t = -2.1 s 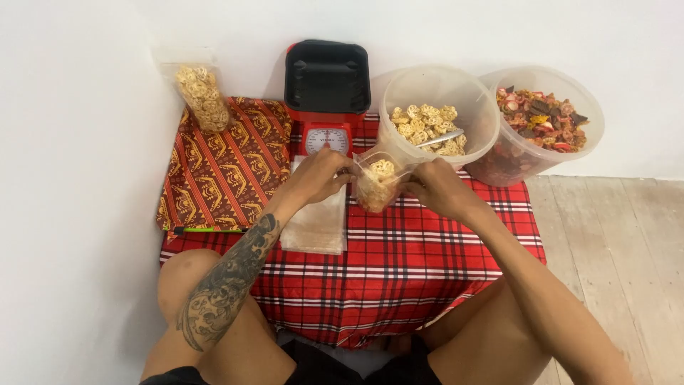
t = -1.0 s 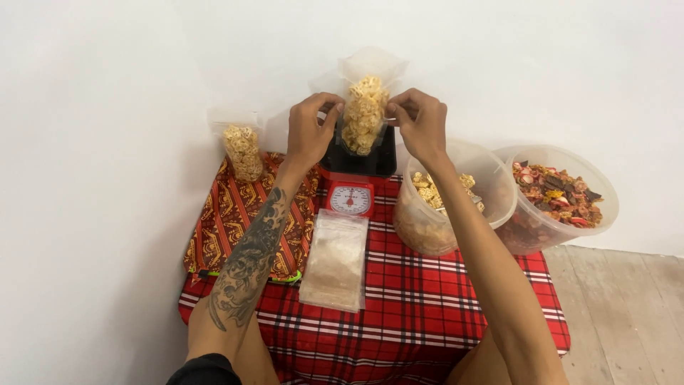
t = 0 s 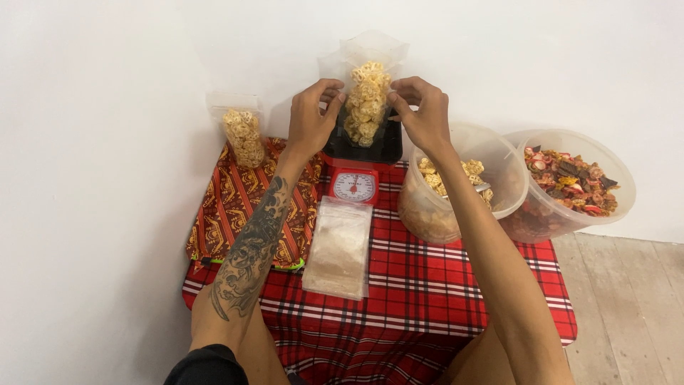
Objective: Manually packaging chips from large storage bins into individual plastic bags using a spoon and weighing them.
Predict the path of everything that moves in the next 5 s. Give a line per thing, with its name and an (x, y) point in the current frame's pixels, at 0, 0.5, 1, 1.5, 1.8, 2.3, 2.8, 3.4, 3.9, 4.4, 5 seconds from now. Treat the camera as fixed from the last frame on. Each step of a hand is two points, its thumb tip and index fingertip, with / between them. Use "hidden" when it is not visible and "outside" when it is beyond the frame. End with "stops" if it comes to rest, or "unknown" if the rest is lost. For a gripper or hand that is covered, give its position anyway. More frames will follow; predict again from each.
clear zip bag filled with yellow chips: (367, 98) (372, 92) (361, 159) (374, 163) (371, 159) (373, 167) (364, 162) (377, 194) stops
left hand: (342, 93)/(344, 86) (359, 92)/(350, 75) (377, 178)/(366, 141) (394, 190)/(375, 150) (390, 185)/(372, 155) (397, 188)/(367, 144) (380, 172)/(353, 131) (358, 156)/(363, 150) (374, 169)/(372, 166) (376, 169)/(373, 170) (375, 165)/(371, 164)
right hand: (390, 94)/(391, 85) (395, 86)/(399, 82) (366, 215)/(385, 139) (358, 220)/(372, 167) (360, 211)/(368, 168) (348, 225)/(386, 153) (347, 227)/(387, 148) (385, 241)/(367, 191) (401, 172)/(401, 168) (401, 175)/(406, 169) (419, 177)/(425, 171)

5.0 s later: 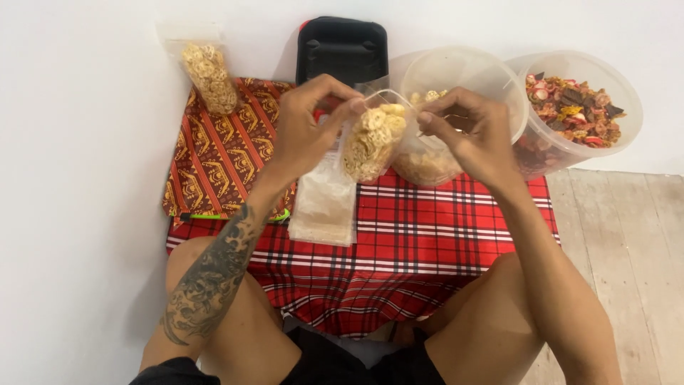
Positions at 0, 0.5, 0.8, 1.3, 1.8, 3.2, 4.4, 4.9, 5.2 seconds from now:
clear zip bag filled with yellow chips: (375, 137) (407, 154) (413, 168) (408, 172) (393, 174) (348, 165) (360, 167) (359, 170) (358, 164)
left hand: (365, 101)/(361, 100) (372, 136)/(375, 117) (370, 140)/(375, 121) (395, 157)/(384, 126) (406, 180)/(409, 127) (359, 142)/(363, 138) (364, 136)/(365, 136) (365, 136)/(363, 136) (362, 137)/(358, 131)
right hand: (418, 114)/(425, 108) (451, 141)/(450, 138) (451, 162)/(449, 163) (444, 162)/(441, 165) (434, 159)/(431, 164) (369, 141)/(366, 131) (372, 137)/(372, 131) (371, 137)/(370, 134) (376, 131)/(375, 126)

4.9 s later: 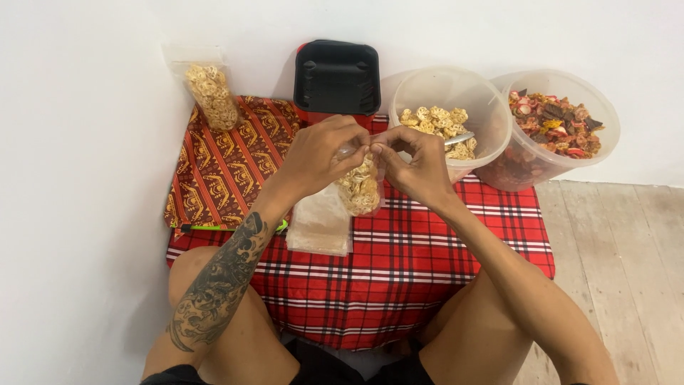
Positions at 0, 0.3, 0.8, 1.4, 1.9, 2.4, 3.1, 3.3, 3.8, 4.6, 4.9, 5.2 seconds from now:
left hand: (366, 147)/(364, 147) (363, 148)/(359, 142) (366, 146)/(363, 147) (358, 145)/(358, 144) (360, 149)/(357, 151) (361, 152)/(363, 149) (367, 149)/(364, 128) (356, 152)/(354, 145) (364, 150)/(361, 150) (360, 148)/(358, 147) (364, 150)/(362, 151) (360, 142)/(359, 143)

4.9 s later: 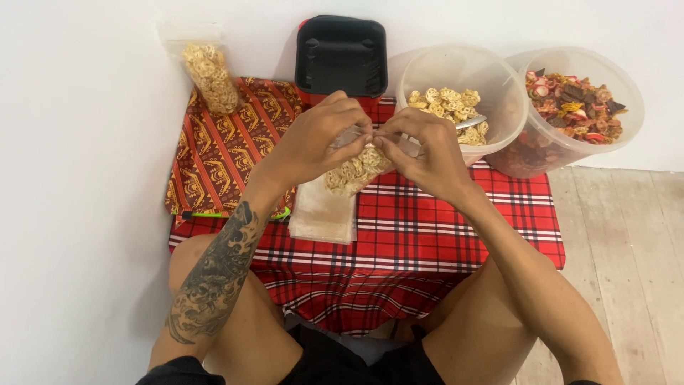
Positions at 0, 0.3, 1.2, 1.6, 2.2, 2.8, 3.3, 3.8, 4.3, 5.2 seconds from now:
clear zip bag filled with yellow chips: (358, 166) (364, 158) (361, 168) (371, 140) (365, 146) (365, 148) (373, 148) (372, 134) (365, 99) (260, 64)
left hand: (369, 137)/(367, 137) (365, 129)/(363, 129) (366, 134)/(363, 137) (372, 121)/(359, 126) (372, 109)/(362, 111) (360, 101)/(364, 130) (392, 138)/(377, 111) (386, 127)/(365, 95) (370, 133)/(358, 84) (259, 108)/(230, 60)
right hand: (380, 143)/(375, 138) (387, 136)/(384, 133) (375, 138)/(375, 135) (347, 166)/(375, 95) (385, 103)/(391, 102) (394, 96)/(387, 107) (407, 96)/(397, 102) (375, 126)/(388, 95) (376, 125)/(374, 101) (269, 76)/(285, 56)

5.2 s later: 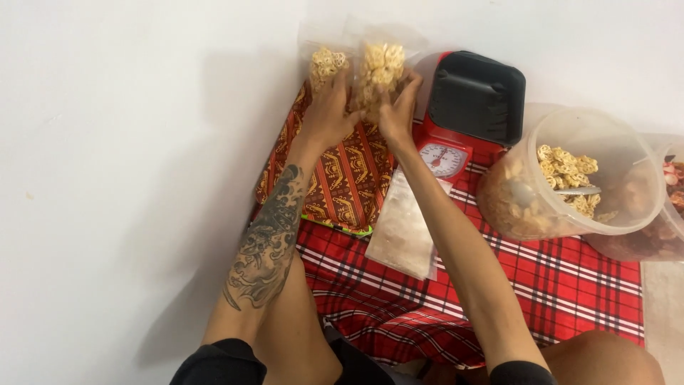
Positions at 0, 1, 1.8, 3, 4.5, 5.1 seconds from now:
empty clear zip bag: (404, 227) (404, 227) (404, 227) (423, 217) (455, 181) (452, 184)
left hand: (362, 115)/(350, 64) (356, 129)/(340, 96) (367, 131)/(364, 136) (445, 177)/(448, 176) (496, 196)/(461, 198) (472, 202)/(450, 200)
right hand: (378, 86)/(400, 71) (375, 94)/(396, 80) (388, 165)/(381, 170) (464, 209)/(455, 200) (477, 197)/(463, 192) (477, 200)/(465, 184)

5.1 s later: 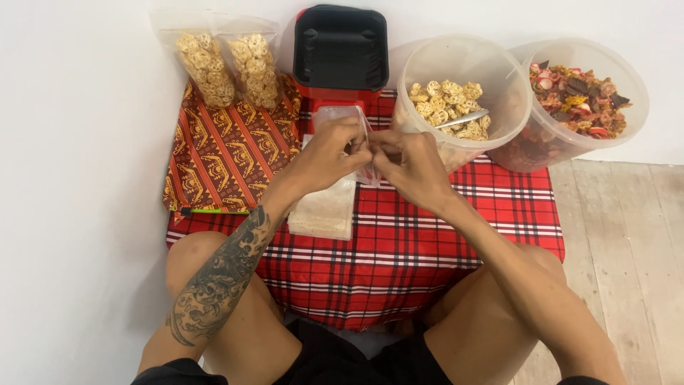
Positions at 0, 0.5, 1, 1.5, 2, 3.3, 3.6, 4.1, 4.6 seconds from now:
empty clear zip bag: (346, 143) (344, 142) (343, 142) (342, 132) (340, 137) (345, 127) (346, 126) (352, 128) (352, 130)
metal spoon: (462, 119) (462, 119) (462, 119) (462, 119) (462, 119) (449, 120) (447, 122) (445, 109) (478, 97)
left hand: (372, 156)/(351, 160) (371, 161)/(345, 162) (375, 164)/(347, 160) (393, 191)/(371, 86) (370, 181)/(377, 86) (369, 170)/(370, 77) (371, 171)/(370, 79) (385, 176)/(373, 79) (383, 176)/(372, 82)
right hand: (374, 153)/(359, 140) (376, 155)/(360, 142) (375, 153)/(362, 140) (386, 140)/(384, 103) (394, 149)/(374, 129) (464, 126)/(456, 113) (467, 132)/(465, 118) (451, 98)/(455, 99) (485, 78)/(490, 97)

